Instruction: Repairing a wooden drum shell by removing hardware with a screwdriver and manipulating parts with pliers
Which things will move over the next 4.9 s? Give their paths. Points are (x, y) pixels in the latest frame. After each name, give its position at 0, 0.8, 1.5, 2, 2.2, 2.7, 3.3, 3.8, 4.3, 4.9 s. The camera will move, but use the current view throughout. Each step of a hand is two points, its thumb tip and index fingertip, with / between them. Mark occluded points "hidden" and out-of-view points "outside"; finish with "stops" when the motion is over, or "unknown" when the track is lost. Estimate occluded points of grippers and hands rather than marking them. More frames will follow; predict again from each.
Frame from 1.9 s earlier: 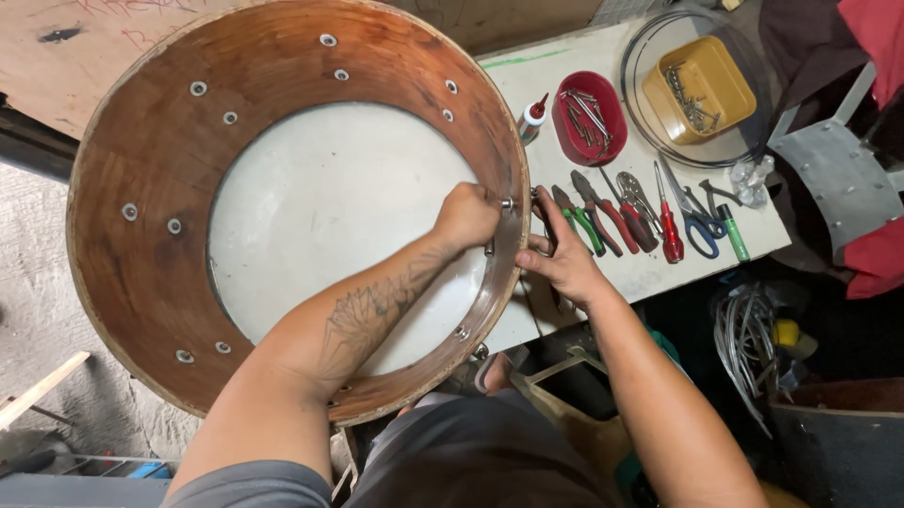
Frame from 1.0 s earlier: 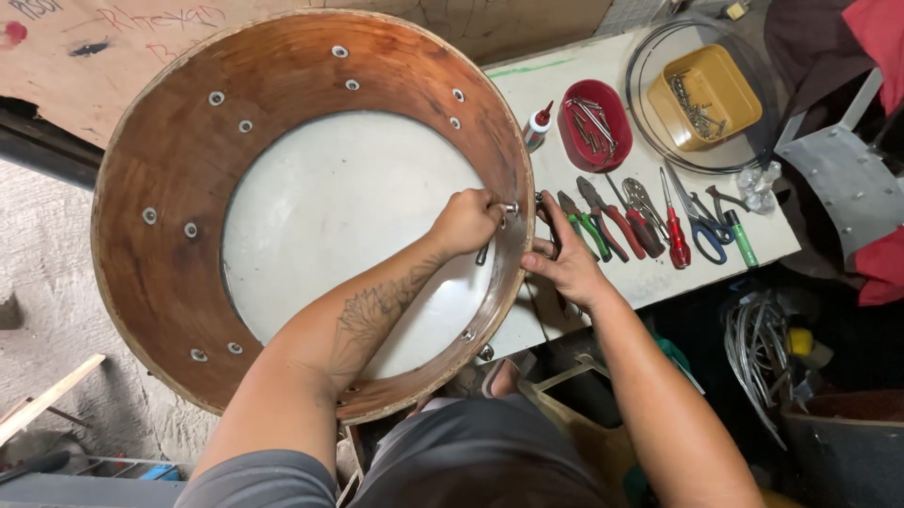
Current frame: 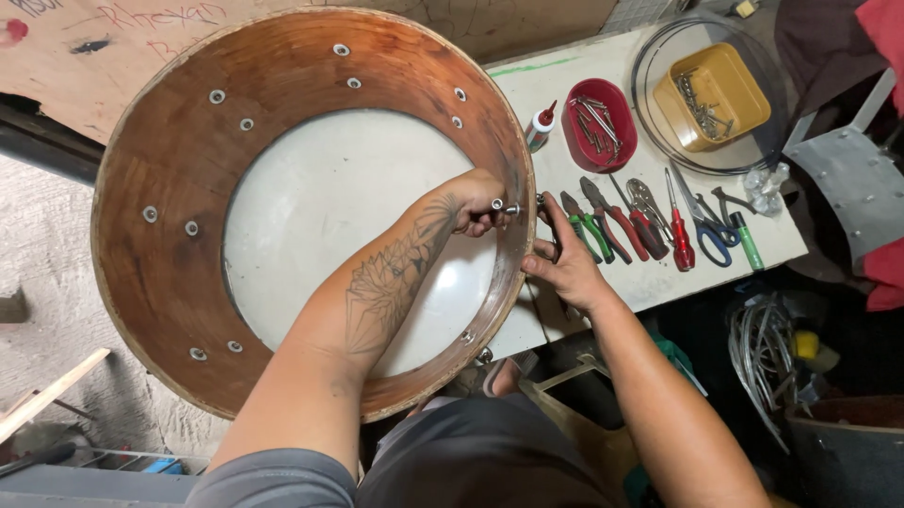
wooden drum shell: (312, 214) (314, 216) (314, 216) (316, 214) (316, 215) (318, 216) (324, 205) (312, 217) (279, 245) (280, 242)
L-shaped metal socket wrench: (503, 207) (508, 212) (499, 213) (507, 209) (503, 222) (510, 217) (426, 215) (444, 233) (462, 232) (460, 202)
small white glue bottle with red nozzle: (540, 128) (540, 128) (540, 128) (540, 128) (540, 128) (540, 128) (540, 128) (540, 128) (519, 116) (541, 127)
left hand: (504, 208)/(508, 221) (512, 217)/(504, 214) (503, 201)/(505, 215) (504, 208)/(508, 220) (511, 204)/(511, 222) (510, 221)/(506, 216) (434, 220)/(440, 215) (451, 237)/(451, 241) (457, 204)/(454, 222) (460, 187)/(465, 202)
right hand: (522, 260)/(549, 196) (523, 260)/(552, 196) (525, 259)/(553, 194) (523, 259)/(551, 194) (523, 260)/(551, 196) (524, 258)/(555, 200) (505, 274)/(522, 210) (507, 227)/(513, 163) (483, 117)/(496, 97) (489, 207)/(533, 145)

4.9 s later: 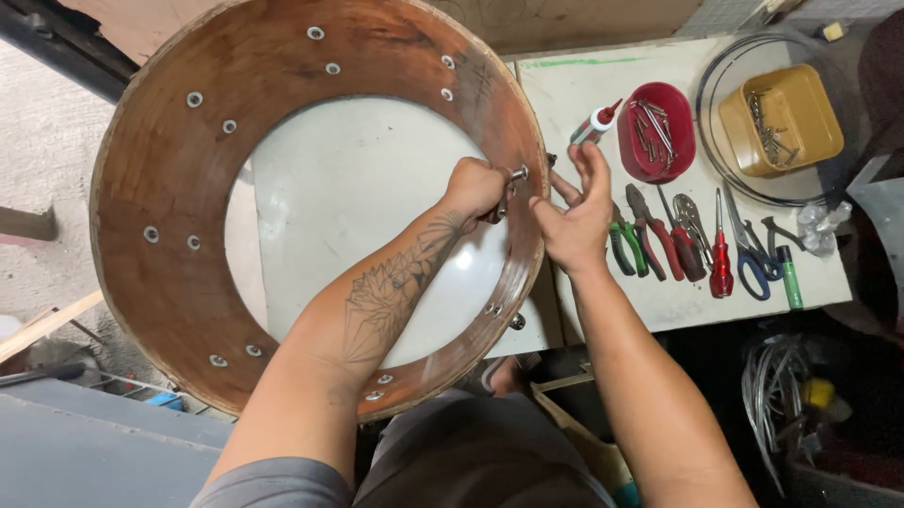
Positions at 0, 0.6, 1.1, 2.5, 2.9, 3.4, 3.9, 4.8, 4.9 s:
wooden drum shell: (319, 203) (360, 186) stops
L-shaped metal socket wrench: (507, 190) (554, 177) (556, 173) (551, 164) (548, 189) (553, 170) (541, 183) (558, 176) (559, 175)
left hand: (509, 175)/(512, 191) (554, 168)/(555, 181) (560, 179)/(550, 177) (556, 169)/(555, 182) (548, 176)/(547, 176) (551, 176)/(547, 170) (553, 169)/(555, 177) (561, 183)/(550, 180) (562, 181)/(557, 169)
right hand: (539, 200)/(597, 143) (579, 195)/(632, 169) (579, 201)/(616, 163) (580, 202)/(603, 164) stops

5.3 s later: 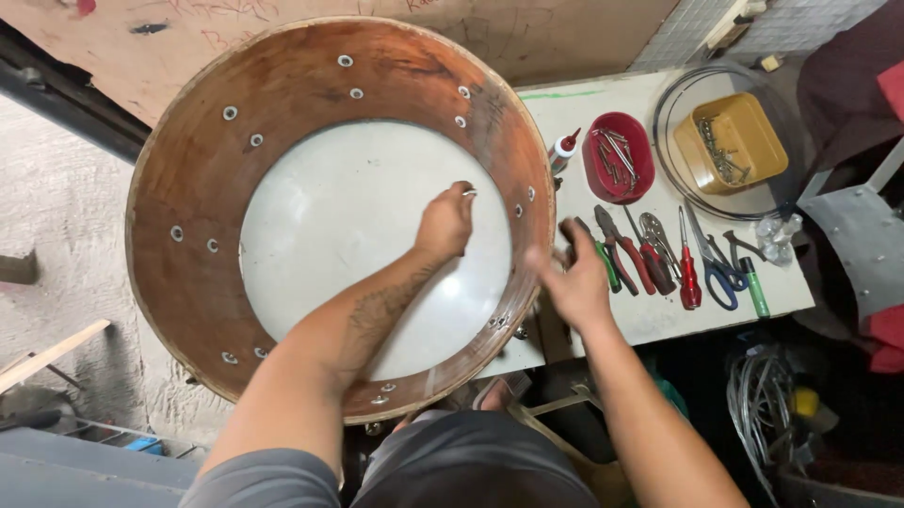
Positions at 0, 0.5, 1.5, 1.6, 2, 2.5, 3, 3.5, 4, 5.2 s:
wooden drum shell: (339, 220) (334, 207) (341, 205) (341, 205) (340, 204) stops
L-shaped metal socket wrench: (468, 193) (465, 220) (513, 227) (513, 222) (519, 229) (514, 239) (509, 233) (515, 217) (518, 226) (512, 240)
left hand: (470, 194)/(471, 188) (468, 220)/(467, 220) (516, 218)/(514, 228) (518, 217)/(517, 226) (519, 225)/(516, 231) (511, 248)/(510, 240) (518, 221)/(520, 230) (524, 213)/(525, 231) (524, 217)/(525, 232) (522, 224)/(519, 241)
right hand: (528, 254)/(569, 220) (530, 213)/(527, 165) (529, 272)/(570, 217) stops

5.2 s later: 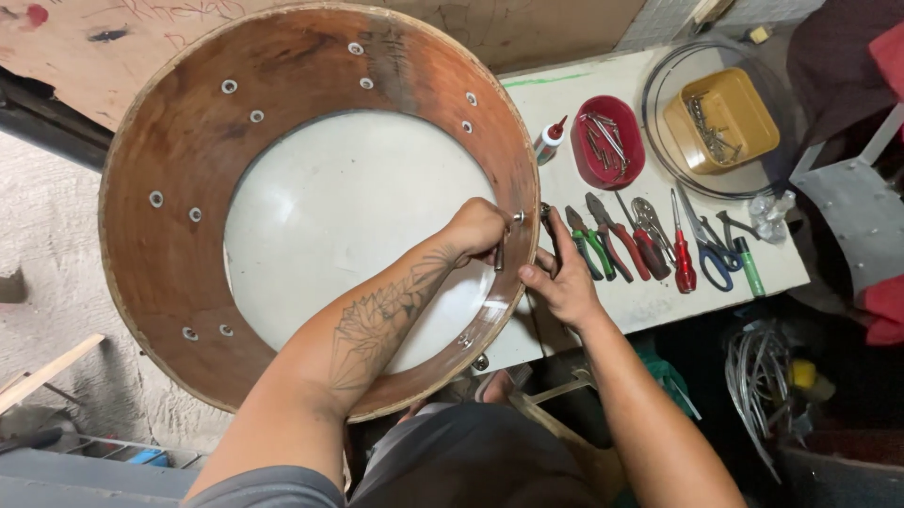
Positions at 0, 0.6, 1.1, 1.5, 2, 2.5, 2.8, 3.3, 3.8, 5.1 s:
L-shaped metal socket wrench: (503, 240) (501, 235) (502, 217) (502, 208) (502, 232) (511, 224) (505, 224) (499, 230) (504, 212) (485, 212)
left hand: (511, 222)/(509, 240) (502, 213)/(501, 235) (506, 218)/(502, 229) (510, 212)/(501, 220) (516, 213)/(511, 235) (516, 226)/(506, 222) (510, 225)/(505, 225) (508, 214)/(510, 233) (514, 214)/(511, 226) (486, 219)/(475, 221)
right hand: (523, 271)/(554, 215) (524, 272)/(555, 215) (523, 272)/(554, 215) (522, 273)/(554, 216) (524, 272)/(556, 216) (528, 273)/(559, 216) (526, 272)/(557, 216) (528, 271)/(558, 215) (525, 271)/(556, 216) (487, 319)/(535, 266)

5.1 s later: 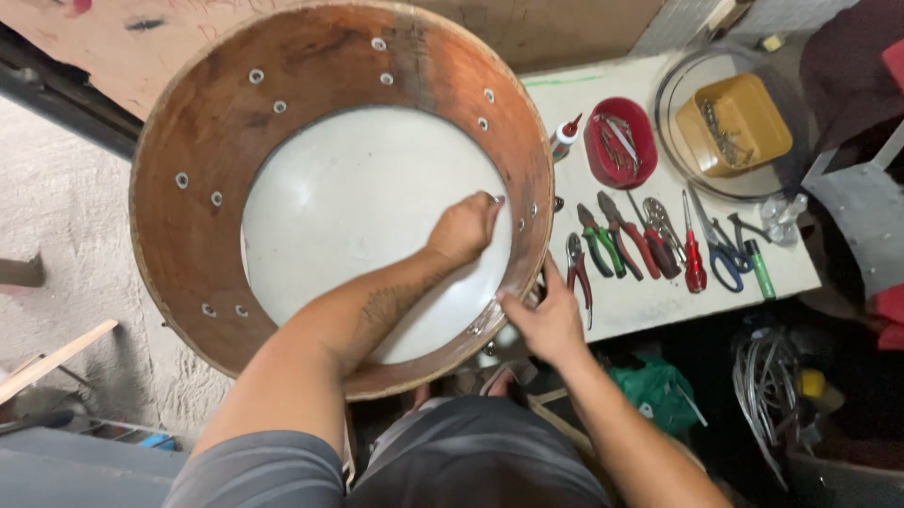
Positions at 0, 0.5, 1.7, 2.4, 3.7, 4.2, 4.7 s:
L-shaped metal socket wrench: (497, 200) (468, 206) (517, 231) (522, 236) (510, 247) (518, 233) (519, 238)
left hand: (498, 207)/(487, 209) (472, 206)/(470, 209) (524, 219)/(522, 234) (530, 230)/(530, 240) (524, 222)/(518, 242) (524, 225)/(520, 239) (525, 230)/(521, 241)
right hand: (497, 302)/(546, 252) (527, 221)/(539, 168) (531, 278)/(574, 223) stops

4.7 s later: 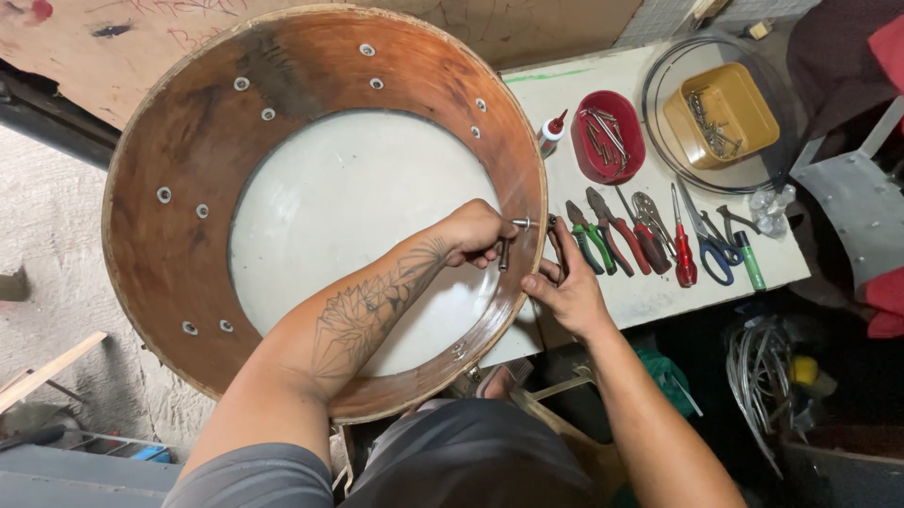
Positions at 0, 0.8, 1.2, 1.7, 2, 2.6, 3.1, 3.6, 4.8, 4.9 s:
wooden drum shell: (325, 213) (326, 213) (325, 215) (327, 213) (326, 213) (330, 216) (325, 220) (295, 230) (313, 219) (312, 218)
L-shaped metal socket wrench: (507, 241) (515, 224) (495, 242) (505, 235) (507, 232) (511, 244) (477, 211) (439, 214) (491, 220) (492, 216)
left hand: (512, 233)/(509, 244) (518, 233)/(507, 222) (507, 220)/(500, 237) (513, 215)/(510, 239) (512, 220)/(510, 238) (519, 230)/(502, 240) (481, 218)/(468, 222) (441, 213)/(438, 216) (496, 204)/(498, 217) (495, 202)/(497, 217)
right hand: (521, 280)/(561, 220) (526, 278)/(565, 218) (523, 277)/(562, 218) (526, 276)/(564, 219) (524, 275)/(562, 219) (525, 278)/(563, 221) (465, 326)/(529, 262) (495, 253)/(519, 193) (531, 238)/(551, 190) (532, 239)/(550, 190)

